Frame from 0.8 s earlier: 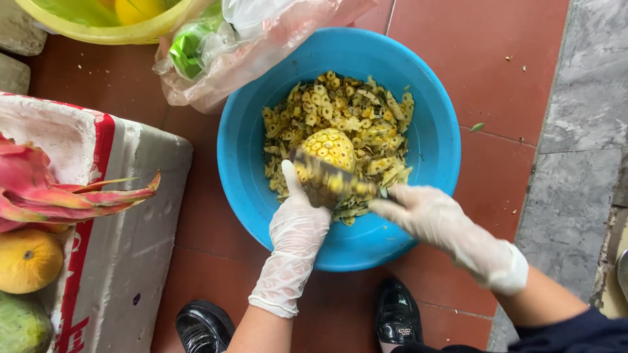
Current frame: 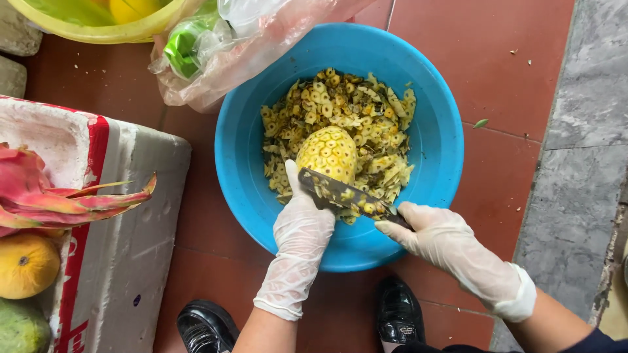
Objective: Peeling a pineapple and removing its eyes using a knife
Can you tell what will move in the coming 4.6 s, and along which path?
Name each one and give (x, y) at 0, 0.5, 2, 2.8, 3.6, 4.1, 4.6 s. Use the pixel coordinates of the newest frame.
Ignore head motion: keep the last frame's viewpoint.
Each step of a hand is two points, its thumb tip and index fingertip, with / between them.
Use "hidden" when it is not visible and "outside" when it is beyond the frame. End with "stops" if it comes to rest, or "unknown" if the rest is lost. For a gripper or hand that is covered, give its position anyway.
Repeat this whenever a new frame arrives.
partly peeled pineapple: (326, 162) (326, 167) (327, 176) (324, 175) (321, 170) stops
dark-bladed knife: (353, 198) (345, 172) (344, 145) (329, 147) (357, 156) (352, 144) (341, 177)
left hand: (327, 207)/(297, 178) (326, 213)/(282, 165) (340, 217)/(321, 205) (341, 215)/(321, 203) (332, 210)/(318, 203) (335, 210)/(327, 211) (335, 209)/(327, 210)
right hand: (379, 223)/(406, 228) (362, 188)/(383, 196) (358, 170)/(383, 188) (347, 168)/(373, 178) (370, 158)/(385, 194) (367, 159)/(383, 175) (361, 199)/(393, 209)

